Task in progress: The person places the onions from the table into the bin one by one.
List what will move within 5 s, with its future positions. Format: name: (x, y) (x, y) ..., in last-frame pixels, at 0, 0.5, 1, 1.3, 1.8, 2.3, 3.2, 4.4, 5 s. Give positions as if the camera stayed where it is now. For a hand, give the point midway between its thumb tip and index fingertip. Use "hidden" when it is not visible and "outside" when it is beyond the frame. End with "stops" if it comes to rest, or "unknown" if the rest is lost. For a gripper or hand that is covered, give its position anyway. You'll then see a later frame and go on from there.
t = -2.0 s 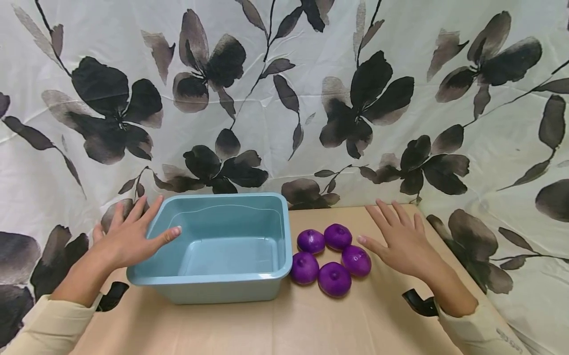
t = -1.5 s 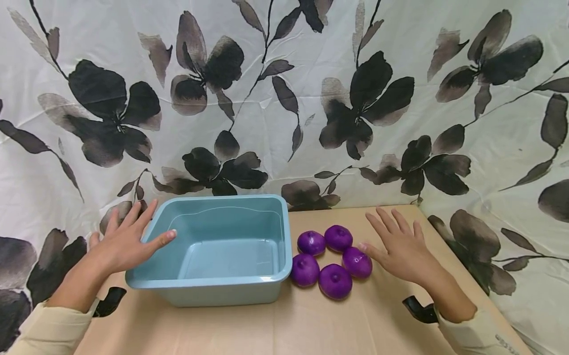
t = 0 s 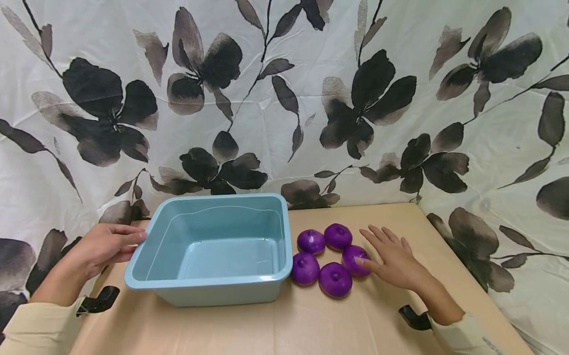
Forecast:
purple onion: (357, 260) (357, 260) (357, 260) (357, 260) (358, 259) (359, 259) (356, 254) (335, 245) (319, 233)
right hand: (365, 246) (364, 257) (363, 260) (361, 261) (361, 261) (362, 262) (360, 256) (336, 247) (322, 235)

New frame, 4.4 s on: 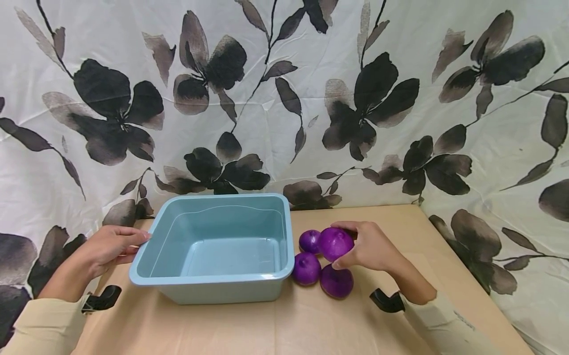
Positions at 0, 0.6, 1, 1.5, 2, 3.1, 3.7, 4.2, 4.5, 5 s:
purple onion: (336, 245) (321, 233) (309, 227) (296, 225) (279, 223) (245, 218) (223, 218) (210, 218) (205, 218) (194, 223)
right hand: (338, 247) (323, 235) (312, 228) (298, 227) (282, 224) (248, 220) (228, 218) (214, 219) (209, 220) (200, 224)

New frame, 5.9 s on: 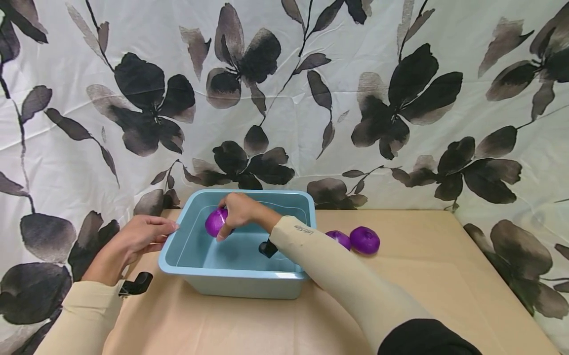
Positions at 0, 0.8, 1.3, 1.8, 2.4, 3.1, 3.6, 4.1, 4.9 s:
purple onion: (219, 223) (222, 230) (221, 235) (232, 244) stops
right hand: (223, 223) (227, 230) (227, 235) (226, 230) (249, 208) (305, 213) (343, 235) (372, 258) (367, 279)

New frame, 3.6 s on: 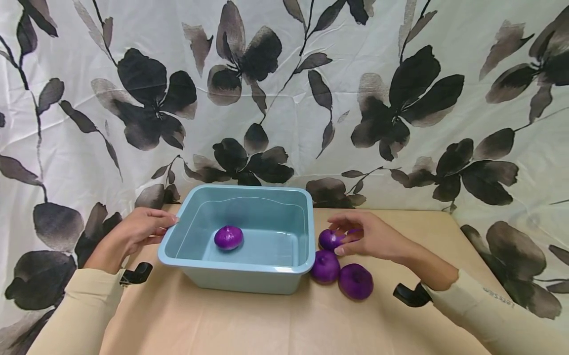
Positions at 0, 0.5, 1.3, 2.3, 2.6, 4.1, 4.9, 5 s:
purple onion: (356, 282) (356, 282) (356, 281) (357, 275) (352, 273) (331, 255) (309, 244) (307, 242)
right hand: (339, 236) (368, 260) (363, 283) (361, 275) (357, 273) (337, 254) (316, 241) (313, 240)

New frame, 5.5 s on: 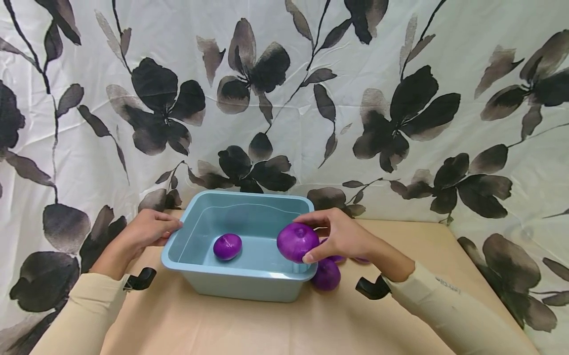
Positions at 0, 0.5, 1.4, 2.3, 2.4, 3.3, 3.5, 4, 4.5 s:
purple onion: (298, 243) (285, 239) (254, 236) (226, 240) (224, 240) (214, 248) (214, 250) (214, 253) (214, 257)
right hand: (304, 241) (290, 238) (259, 235) (230, 238) (228, 238) (218, 246) (218, 248) (217, 252) (219, 255)

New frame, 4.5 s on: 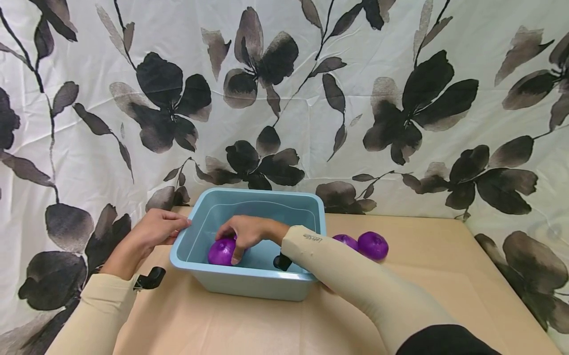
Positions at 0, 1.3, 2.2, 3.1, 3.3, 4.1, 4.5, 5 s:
purple onion: (224, 253) (241, 262) stops
purple onion: (373, 246) (373, 246) (373, 246) (376, 245) (376, 245) (384, 239) (381, 238) (374, 236)
right hand: (229, 252) (233, 235) (353, 207) (378, 244) (380, 244) (387, 240) (384, 238) (377, 235)

